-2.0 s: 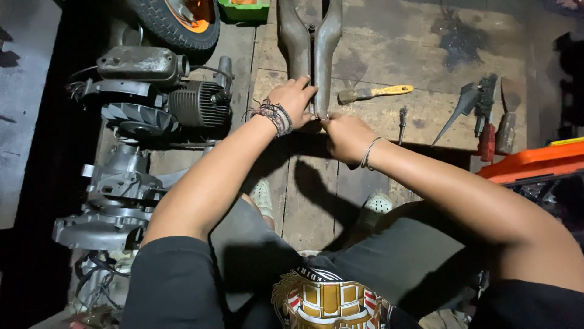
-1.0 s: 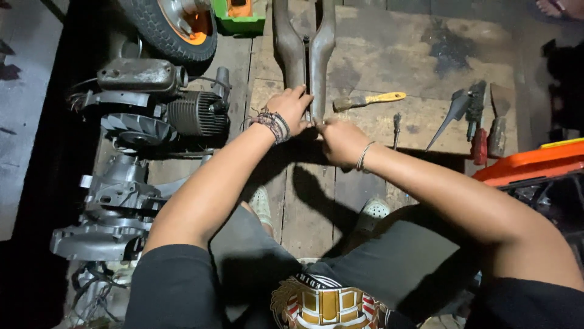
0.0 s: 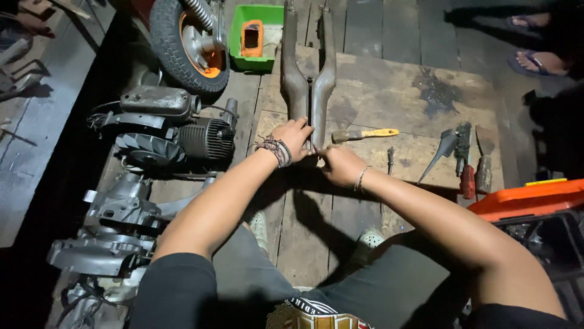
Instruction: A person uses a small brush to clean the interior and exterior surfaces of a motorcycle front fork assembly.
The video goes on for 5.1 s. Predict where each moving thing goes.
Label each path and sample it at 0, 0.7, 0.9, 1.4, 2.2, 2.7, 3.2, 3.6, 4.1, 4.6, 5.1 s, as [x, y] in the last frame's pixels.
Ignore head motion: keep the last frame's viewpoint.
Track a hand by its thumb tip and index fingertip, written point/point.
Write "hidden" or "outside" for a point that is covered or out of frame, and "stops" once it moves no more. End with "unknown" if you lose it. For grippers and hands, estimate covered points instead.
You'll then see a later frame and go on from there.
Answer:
dark-handled screwdriver: [317, 151] [320, 152] [331, 155] [342, 125] [289, 103] [289, 122] [292, 99] [293, 117] hidden hidden hidden
left hand: [307, 152]/[311, 130] [308, 152]/[311, 129] [307, 151]/[311, 128] [295, 131]/[295, 102] [286, 92]/[277, 85] [288, 89]/[283, 87] [272, 77]/[270, 76] [296, 120]/[295, 112] [295, 133]/[299, 129] [300, 130]/[301, 127] [300, 132]/[302, 127]
right hand: [322, 170]/[322, 163] [325, 166]/[325, 159] [331, 168]/[330, 160] [337, 137]/[339, 130] [281, 123]/[288, 110] [287, 110]/[296, 101] [323, 83]/[324, 79] [321, 145]/[319, 118] [314, 148]/[317, 118] [313, 147]/[318, 120] [313, 138]/[316, 120]

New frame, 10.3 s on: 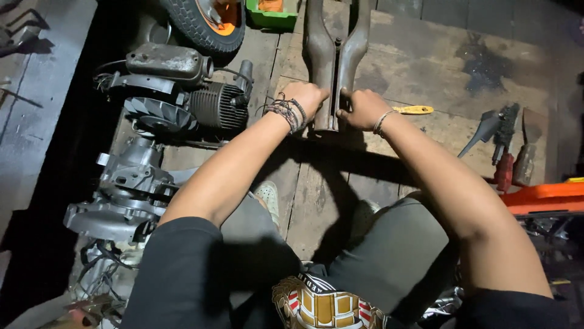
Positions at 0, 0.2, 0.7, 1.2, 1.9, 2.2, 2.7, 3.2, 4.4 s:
left hand: [317, 101]/[324, 99] [313, 100]/[318, 98] [316, 103]/[321, 100] [318, 106]/[321, 102] [317, 100]/[319, 94] [317, 105]/[321, 100] [315, 108]/[318, 101] [315, 115]/[317, 107] [316, 120]/[318, 114]
right hand: [338, 114]/[342, 96] [338, 112]/[343, 96] [335, 114]/[349, 112] [336, 112]/[343, 103] [336, 111]/[351, 111] [336, 111]/[350, 110] [335, 110]/[352, 114] [334, 110]/[351, 113] [335, 109]/[352, 108]

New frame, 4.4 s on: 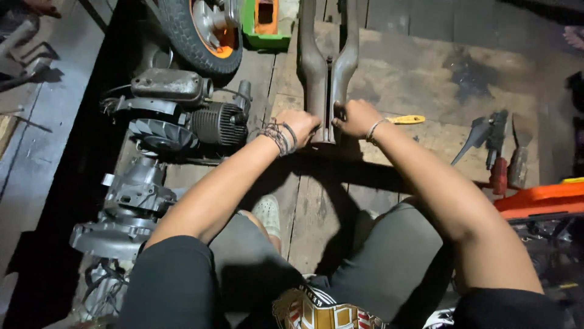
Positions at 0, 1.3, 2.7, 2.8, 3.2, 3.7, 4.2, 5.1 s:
dark-handled screwdriver: hidden [306, 99] [309, 116] [317, 112] [348, 100] [404, 112] [379, 99] [355, 87]
left hand: [312, 133]/[314, 128] [300, 107]/[301, 99] [303, 81]/[295, 78] [310, 83]/[300, 79] [329, 80]/[302, 77] [299, 86]/[270, 62] [311, 99]/[288, 82] [314, 101]/[304, 88]
right hand: [329, 122]/[346, 121] [333, 123]/[346, 126] [317, 124]/[321, 96] [317, 128]/[322, 98] [356, 124]/[356, 89] [400, 128]/[413, 95] [375, 116]/[387, 86] [355, 92]/[351, 88]

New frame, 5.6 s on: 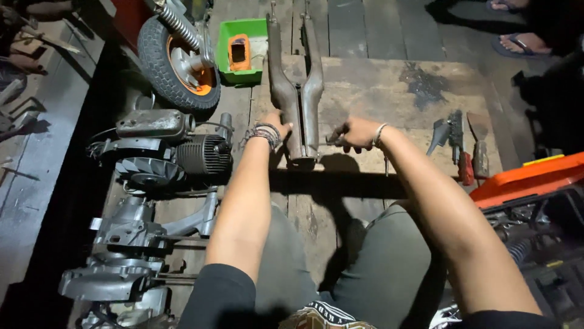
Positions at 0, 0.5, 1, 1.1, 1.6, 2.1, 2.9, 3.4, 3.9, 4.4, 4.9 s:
dark-handled screwdriver: [339, 129] [357, 129] [348, 130] [342, 131] [327, 139] [320, 141] [319, 141] [318, 138] [320, 135] [321, 136] [322, 140]
left hand: [290, 123]/[281, 113] [295, 126]/[286, 112] [297, 140]/[290, 132] [296, 144]/[290, 132] [295, 147]/[289, 134] stops
right hand: [338, 142]/[337, 144] [361, 137]/[353, 128] [353, 139]/[348, 127] [348, 138]/[342, 129] [332, 146]/[326, 144] [323, 153]/[327, 152] [321, 155]/[323, 151] [318, 154]/[324, 150] [317, 149]/[326, 145] stops

